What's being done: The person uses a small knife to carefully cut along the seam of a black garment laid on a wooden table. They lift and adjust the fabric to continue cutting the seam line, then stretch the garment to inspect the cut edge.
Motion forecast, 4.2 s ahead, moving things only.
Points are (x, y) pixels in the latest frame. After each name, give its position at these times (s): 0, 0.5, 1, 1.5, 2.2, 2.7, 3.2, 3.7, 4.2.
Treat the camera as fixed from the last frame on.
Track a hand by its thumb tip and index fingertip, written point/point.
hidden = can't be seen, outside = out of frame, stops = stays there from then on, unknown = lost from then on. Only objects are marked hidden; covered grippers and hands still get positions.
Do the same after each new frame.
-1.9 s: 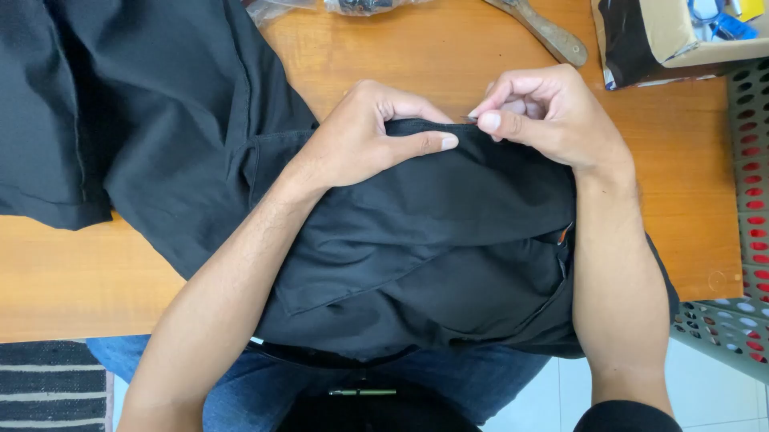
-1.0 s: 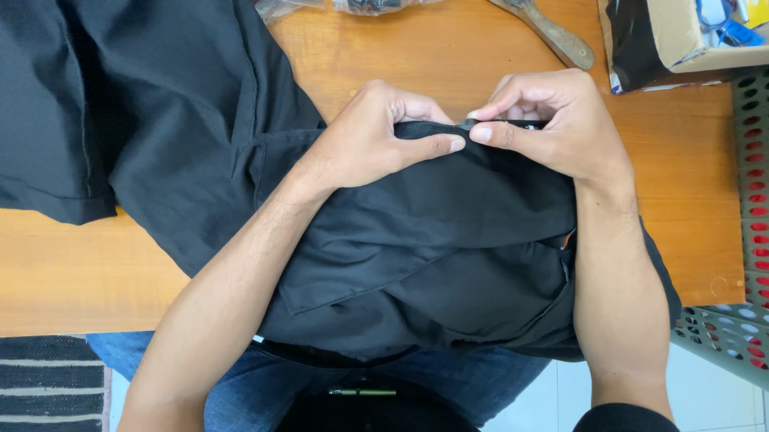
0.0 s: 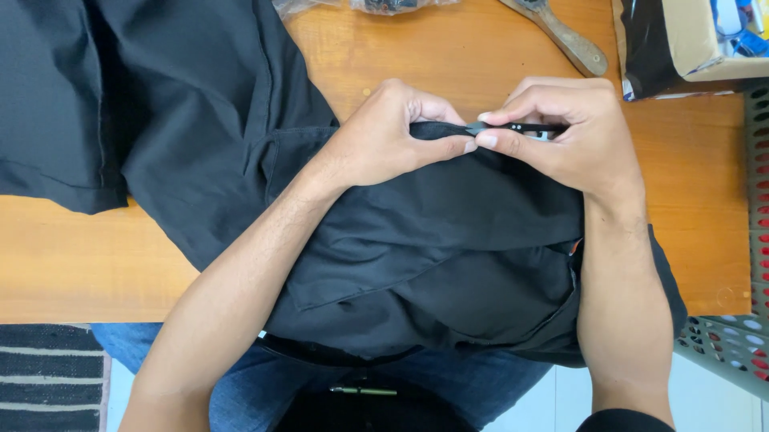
small thread snips (cutting blade): (517, 128) (515, 127) (515, 127) (526, 121) (516, 125) (515, 128) (535, 118) (536, 119) (570, 101)
left hand: (472, 141)/(468, 148) (472, 140)/(468, 148) (472, 141)/(471, 146) (474, 143)/(470, 148) (471, 138)/(458, 142) (471, 138)/(463, 140) (474, 138)/(462, 141) (481, 132)/(477, 137) (427, 128)/(415, 109)
right hand: (479, 137)/(489, 125) (476, 135)/(487, 124) (475, 134)/(487, 123) (487, 125)/(497, 110) (477, 131)/(487, 116) (476, 135)/(486, 123) (497, 118)/(504, 104) (501, 141)/(513, 114) (529, 125)/(550, 92)

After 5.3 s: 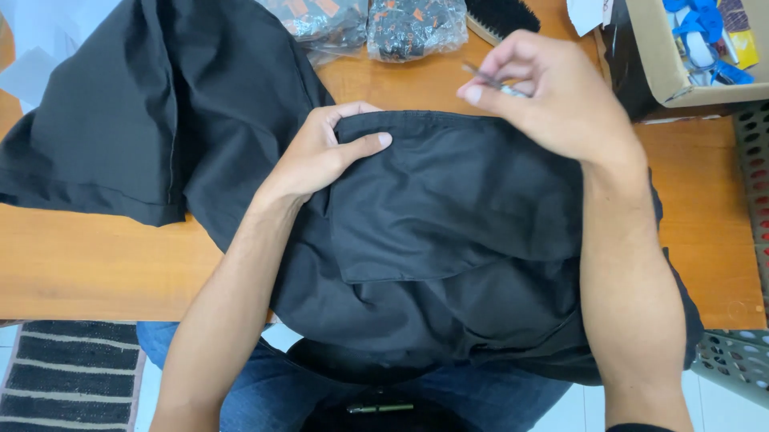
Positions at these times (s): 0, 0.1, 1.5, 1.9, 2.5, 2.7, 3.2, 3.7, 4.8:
small thread snips (cutting blade): (499, 85) (473, 103) (472, 137) (473, 128) (470, 132) (470, 138) (477, 137) (476, 143) (483, 139)
left hand: (393, 136)/(397, 129) (392, 133)/(394, 127) (411, 147)/(372, 149) (424, 150)/(415, 157) (434, 160)/(432, 158) (434, 158)/(429, 152) (428, 154)/(426, 153) (432, 158)/(429, 155) (432, 159)/(430, 158)
right hand: (465, 94)/(482, 85) (446, 122)/(465, 104) (460, 147)/(457, 128) (462, 131)/(457, 125) (461, 139)/(454, 130) (463, 146)/(454, 138) (456, 151)/(452, 133) (448, 159)/(448, 141) (451, 155)/(454, 129)

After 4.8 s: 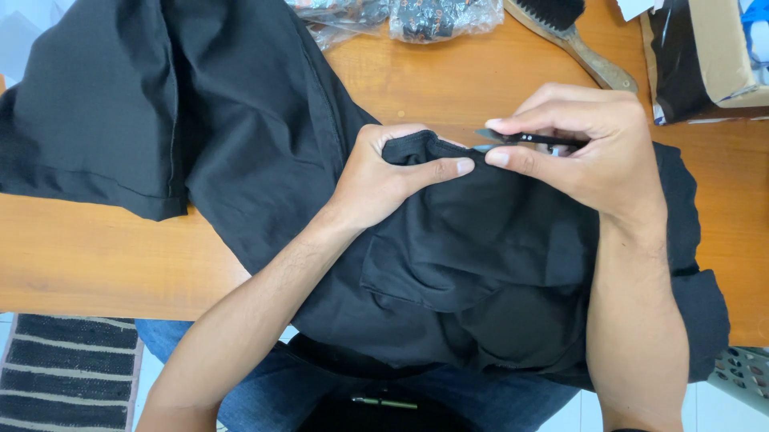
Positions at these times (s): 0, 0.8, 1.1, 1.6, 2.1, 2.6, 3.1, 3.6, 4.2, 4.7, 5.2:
small thread snips (cutting blade): (529, 142) (524, 146) (525, 145) (510, 135) (516, 138) (519, 138) (523, 140) (525, 141) (525, 141) (530, 131) (502, 138)
left hand: (469, 164)/(465, 162) (470, 162)/(453, 171) (469, 163)/(456, 172) (461, 155)/(440, 168) (459, 151)/(445, 165) (463, 152)/(445, 169) (461, 153)/(465, 148) (463, 151)/(460, 155) (463, 153)/(460, 156) (466, 152)/(456, 161) (469, 160)/(465, 160)
right hand: (489, 158)/(495, 128) (488, 157)/(492, 145) (489, 160)/(491, 137) (506, 137)/(491, 127) (486, 147)/(488, 127) (487, 142)/(489, 127) (492, 147)/(492, 128) (490, 151)/(496, 133) (489, 149)/(494, 133) (499, 131)/(498, 118) (490, 146)/(480, 129)

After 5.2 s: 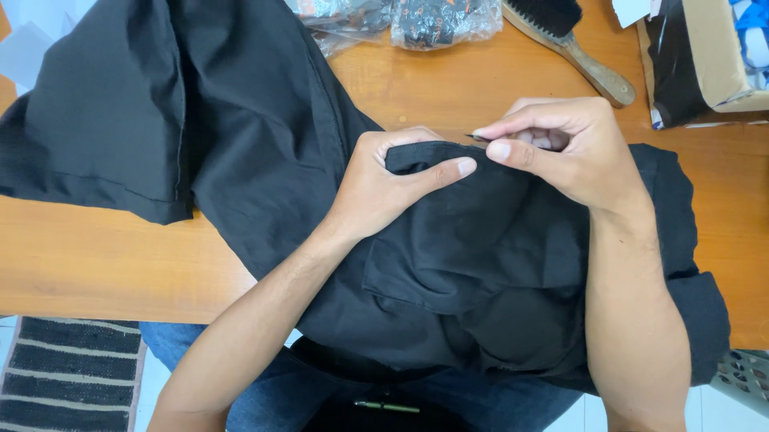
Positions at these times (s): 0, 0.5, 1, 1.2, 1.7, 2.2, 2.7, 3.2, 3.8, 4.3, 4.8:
black garment: (387, 234) (379, 232) (381, 231) (380, 228) (382, 231) (388, 236) (396, 244) (396, 244) (397, 246) (398, 246) (389, 236)
small thread snips (cutting blade): (502, 143) (530, 143) (556, 130) (533, 135) (504, 137) (500, 142) (500, 141) (497, 138) (492, 140) (492, 137) (527, 140)
left hand: (469, 164)/(466, 164) (445, 158)/(427, 154) (466, 153)/(463, 168) (458, 147)/(471, 136) (460, 161)/(447, 164) (456, 156)/(441, 167) (459, 155)/(446, 164) (457, 152)/(445, 163) (450, 150)/(440, 168) (451, 150)/(438, 169) (461, 145)/(459, 134)
right hand: (490, 150)/(480, 134) (487, 171)/(495, 138) (509, 168)/(511, 136) (502, 161)/(495, 133) (491, 135)/(483, 130) (486, 144)/(478, 145) (479, 143)/(476, 149) (478, 135)/(473, 140) (473, 142)/(470, 148) (477, 138)/(473, 141) (484, 154)/(494, 130)

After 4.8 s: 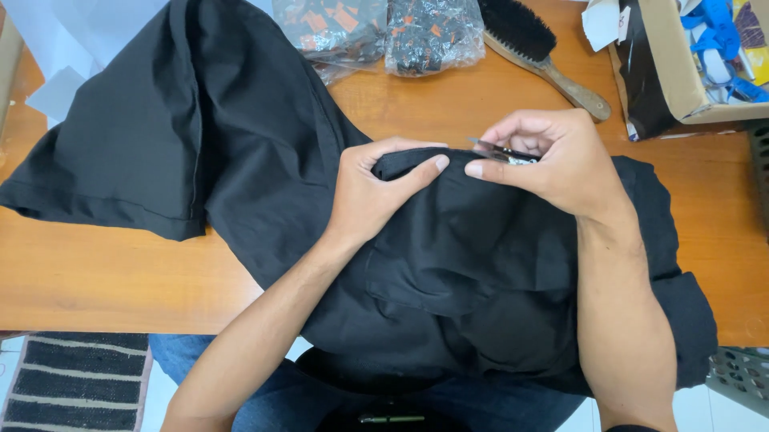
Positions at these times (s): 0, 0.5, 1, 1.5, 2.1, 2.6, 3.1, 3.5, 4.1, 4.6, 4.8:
small thread snips (cutting blade): (507, 154) (522, 167) (538, 164) (519, 170) (513, 174) (508, 179) (496, 180) (489, 180) stops
left hand: (447, 159)/(445, 150) (436, 172)/(435, 174) (445, 182)/(439, 185) (439, 183)/(457, 152) (451, 182)/(458, 181) (449, 177)/(451, 174) (448, 178)/(450, 176) (450, 181)/(454, 177) (452, 185)/(457, 181) (452, 185)/(456, 181) (447, 174)/(450, 168)
right hand: (470, 167)/(477, 145) (480, 183)/(489, 146) (491, 197)/(501, 171) (480, 169)/(500, 175) (479, 188)/(494, 183) (482, 194)/(475, 177) (473, 193)/(463, 182) (463, 190)/(461, 184) (461, 194)/(462, 188) (463, 193)/(464, 190) (474, 186)/(468, 180)

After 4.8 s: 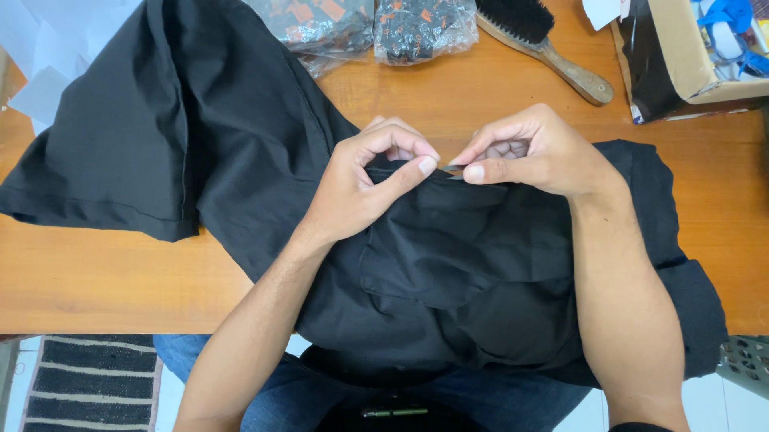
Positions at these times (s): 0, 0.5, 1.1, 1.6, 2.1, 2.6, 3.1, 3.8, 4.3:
small thread snips (cutting blade): (478, 169) (484, 147) (527, 141) (521, 173) (528, 171) (526, 167) (514, 174) stops
left hand: (433, 165)/(436, 159) (284, 330)/(290, 341) (456, 172)/(463, 146) (446, 183)/(449, 166) (448, 185)/(448, 169) (447, 177)/(441, 161) (454, 180)/(448, 168) stops
right hand: (464, 177)/(459, 170) (478, 150)/(464, 146) (475, 157)/(491, 149) (485, 202)/(482, 180) (499, 195)/(492, 164) (483, 182)/(497, 166) (472, 191)/(482, 176) (486, 191)/(478, 157) (485, 192)/(483, 160)

